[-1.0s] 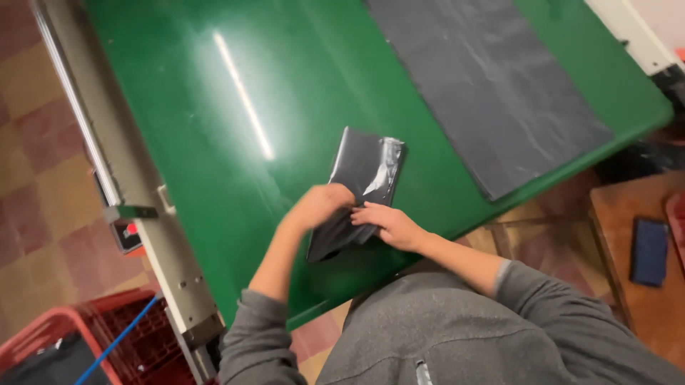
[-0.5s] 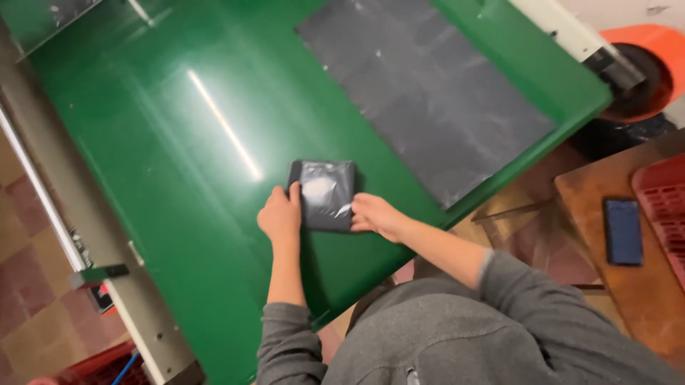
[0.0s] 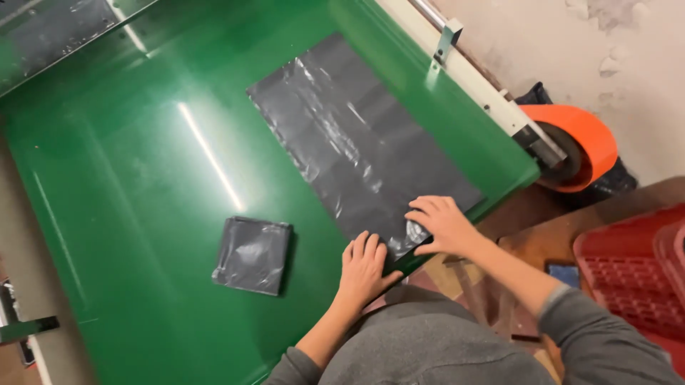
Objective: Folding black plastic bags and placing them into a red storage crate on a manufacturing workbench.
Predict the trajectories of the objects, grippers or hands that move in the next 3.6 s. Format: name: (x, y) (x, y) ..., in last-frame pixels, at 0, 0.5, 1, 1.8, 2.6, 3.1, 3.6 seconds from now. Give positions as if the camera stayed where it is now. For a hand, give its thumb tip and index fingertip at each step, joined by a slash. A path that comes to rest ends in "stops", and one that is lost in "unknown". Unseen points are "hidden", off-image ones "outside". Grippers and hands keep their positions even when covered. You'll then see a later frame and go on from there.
black plastic bag: (360, 147) (376, 185) (374, 166) (380, 182) (433, 206) (460, 204) (272, 264)
left hand: (399, 278)/(382, 244) (399, 276)/(389, 276) (299, 148)/(294, 153) (297, 213)/(325, 194) (407, 197)/(415, 216) (421, 214)/(410, 213) (241, 263)/(222, 267)
right hand: (419, 254)/(409, 216) (482, 231)/(472, 224) (371, 99)/(370, 92) (430, 168)/(424, 165) (458, 244)/(444, 237) (468, 219)/(466, 215) (281, 273)/(283, 245)

